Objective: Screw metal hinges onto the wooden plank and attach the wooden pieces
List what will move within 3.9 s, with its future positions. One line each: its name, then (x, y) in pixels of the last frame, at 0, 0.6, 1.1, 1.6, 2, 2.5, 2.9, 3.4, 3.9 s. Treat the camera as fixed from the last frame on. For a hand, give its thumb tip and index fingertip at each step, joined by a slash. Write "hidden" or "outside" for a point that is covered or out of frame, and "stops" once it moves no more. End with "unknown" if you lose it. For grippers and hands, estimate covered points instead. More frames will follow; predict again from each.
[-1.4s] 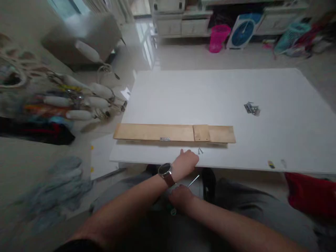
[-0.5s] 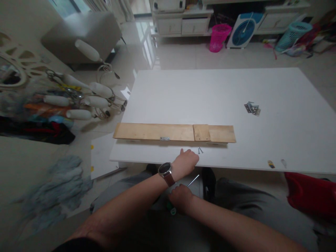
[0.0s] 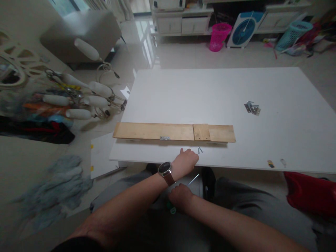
green-handled screwdriver: (184, 190) (181, 196) (197, 146) (207, 117) (206, 119) (204, 119) (203, 119) (204, 117) (199, 117)
small metal screw: hidden hidden hidden (175, 124) (176, 126) (175, 126) (174, 126) (175, 125) (166, 133)
left hand: (191, 163)/(193, 162) (190, 161)/(191, 163) (175, 135)/(172, 136) (175, 129)/(173, 124) (176, 129)/(175, 123) (174, 129)/(176, 123) (173, 128)/(175, 123) (175, 127)/(177, 121) (153, 131)/(159, 124)
right hand: (176, 204)/(172, 201) (184, 201)/(180, 196) (198, 148)/(194, 139) (213, 111)/(217, 110) (210, 113)/(214, 111) (208, 113)/(212, 111) (207, 114)/(212, 113) (206, 115)/(213, 113) (199, 112)/(212, 111)

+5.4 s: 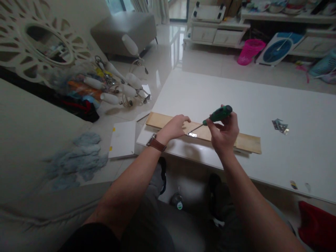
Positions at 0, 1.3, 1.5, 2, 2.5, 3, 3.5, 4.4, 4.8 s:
green-handled screwdriver: (209, 120) (200, 117) (199, 116) (196, 116) (195, 116) (202, 115) (200, 115) (198, 114) (198, 113)
left hand: (182, 130)/(191, 125) (198, 123)/(197, 121) (197, 123)/(198, 120) (197, 125)/(198, 118) (197, 122)/(197, 114) (200, 122)/(198, 112) (199, 121)/(199, 112) (200, 119)/(202, 111) (203, 117)/(201, 111)
right hand: (206, 121)/(220, 108) (196, 121)/(204, 108) (197, 121)/(206, 106) (195, 119)/(205, 103) (197, 119)/(202, 107) (197, 117)/(209, 110) (199, 121)/(204, 107) (194, 124)/(198, 114) (194, 124)/(197, 117)

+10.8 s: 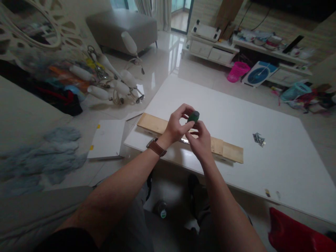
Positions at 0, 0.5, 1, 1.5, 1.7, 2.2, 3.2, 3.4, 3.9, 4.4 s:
left hand: (194, 123)/(195, 114) (196, 124)/(198, 111) (198, 125)/(196, 114) (199, 126)/(198, 116) (195, 123)/(196, 114) (199, 125)/(198, 116) (197, 125)/(197, 112) (198, 124)/(195, 112) (199, 125)/(197, 114) (201, 124)/(194, 114)

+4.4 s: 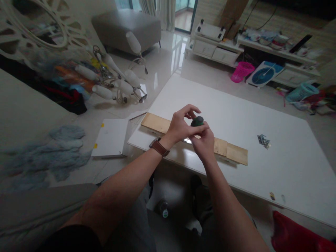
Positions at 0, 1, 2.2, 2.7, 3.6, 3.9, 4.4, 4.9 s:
green-handled screwdriver: (195, 125) (194, 129) (224, 134) (230, 153) (232, 153) (233, 154) (246, 152) (249, 150)
small metal screw: hidden hidden (215, 163) (215, 163) (218, 164) (218, 164) (221, 162) (218, 157)
left hand: (206, 125)/(199, 114) (179, 133)/(183, 135) (180, 138)/(185, 135) (196, 139)/(195, 132) (196, 137)/(195, 133) (196, 136)/(196, 132) (207, 152)/(211, 153) (216, 164)/(215, 162)
right hand: (188, 133)/(192, 124) (187, 130)/(193, 127) (219, 129)/(225, 126) (225, 150)/(233, 149) (226, 151)/(234, 152) (227, 152)/(235, 152) (240, 147)/(250, 147) (246, 144)/(257, 143)

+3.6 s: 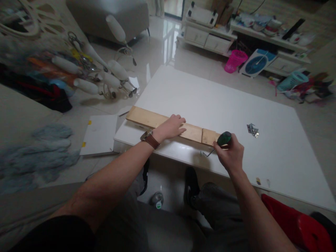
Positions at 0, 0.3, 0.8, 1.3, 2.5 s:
green-handled screwdriver: (219, 143) (221, 144) (232, 141) (235, 139) (238, 139)
small metal screw: (205, 155) (205, 155) (207, 153) (206, 148) (207, 149)
left hand: (185, 129)/(184, 125) (185, 128)/(185, 124) (195, 143)/(200, 144) (205, 155)/(204, 153) (207, 153)/(205, 152)
right hand: (214, 142)/(221, 142) (215, 142)/(222, 142) (227, 137)/(237, 136) (232, 133)/(243, 131) (234, 132)/(246, 131)

